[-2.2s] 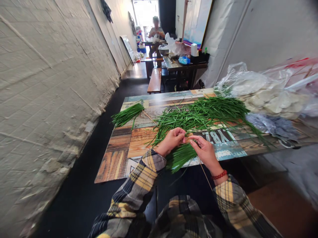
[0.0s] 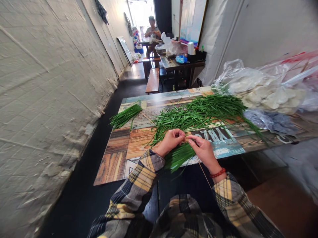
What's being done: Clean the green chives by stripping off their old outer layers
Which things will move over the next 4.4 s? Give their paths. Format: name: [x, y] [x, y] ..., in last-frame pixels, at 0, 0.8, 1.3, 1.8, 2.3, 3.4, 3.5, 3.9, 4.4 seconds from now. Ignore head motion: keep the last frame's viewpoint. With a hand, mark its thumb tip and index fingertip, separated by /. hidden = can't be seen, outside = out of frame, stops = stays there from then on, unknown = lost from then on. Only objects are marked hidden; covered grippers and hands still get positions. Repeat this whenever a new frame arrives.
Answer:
left hand: [185, 138]/[185, 138] [185, 137]/[186, 138] [184, 137]/[185, 140] [184, 137]/[186, 138] [171, 123]/[172, 121] [176, 127]/[179, 128] [175, 126]/[178, 127] [177, 127]/[179, 128] [184, 130]/[184, 132]

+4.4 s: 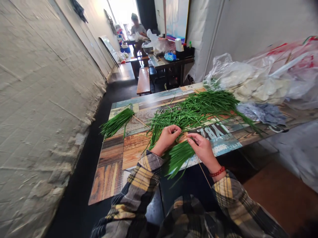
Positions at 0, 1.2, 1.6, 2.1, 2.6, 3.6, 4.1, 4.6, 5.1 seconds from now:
left hand: [181, 131]/[181, 134] [185, 134]/[186, 135] [183, 134]/[186, 134] [182, 134]/[184, 136] [182, 135]/[185, 136] [179, 122]/[181, 124] [171, 122]/[168, 122] [169, 124]/[166, 125] [171, 125]/[169, 125]
right hand: [188, 140]/[186, 137] [188, 138]/[186, 135] [189, 138]/[189, 129] [188, 137]/[187, 133] [188, 137]/[187, 135] stops

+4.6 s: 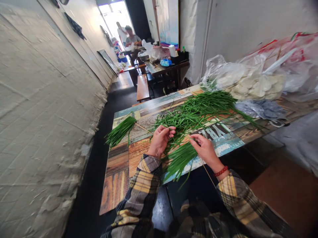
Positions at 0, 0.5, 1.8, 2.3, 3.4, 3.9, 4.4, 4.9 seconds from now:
left hand: [171, 129]/[168, 130] [172, 130]/[171, 129] [185, 138]/[183, 131] stops

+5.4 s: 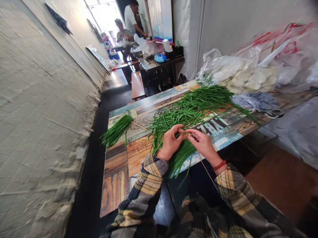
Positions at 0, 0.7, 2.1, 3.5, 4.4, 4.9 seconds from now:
left hand: [183, 135]/[184, 127] [182, 137]/[187, 136] [172, 131]/[174, 131] [162, 123]/[160, 125] [164, 124]/[162, 125] [176, 127]/[174, 129]

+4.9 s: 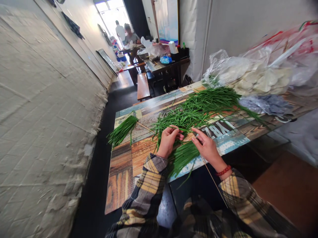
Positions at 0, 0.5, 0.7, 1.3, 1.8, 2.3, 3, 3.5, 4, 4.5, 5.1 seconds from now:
left hand: [180, 129]/[178, 130] [184, 132]/[183, 132] [190, 137]/[192, 134] [190, 136]/[192, 137] [178, 128]/[180, 128] [187, 135]/[188, 136] [186, 136]/[189, 136] [186, 136]/[190, 136] [187, 137]/[190, 137] [174, 132]/[177, 131] [180, 131]/[181, 134]
right hand: [193, 138]/[192, 130] [195, 137]/[192, 137] [195, 136]/[192, 137] [194, 137]/[192, 134] [193, 139]/[190, 137] [193, 139]/[190, 138] [193, 139]/[190, 137] [193, 139]/[193, 131] [194, 138]/[192, 135] [194, 137]/[191, 136] [193, 138]/[191, 137]

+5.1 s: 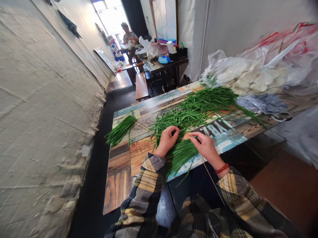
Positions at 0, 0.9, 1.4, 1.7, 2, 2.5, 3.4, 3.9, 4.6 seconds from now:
left hand: [178, 131]/[180, 134] [184, 134]/[187, 136] [185, 135]/[188, 136] [185, 135]/[188, 136] [186, 136]/[188, 138] [170, 127]/[173, 126] [162, 125]/[163, 126] [162, 125]/[162, 124] [154, 124]/[151, 120]

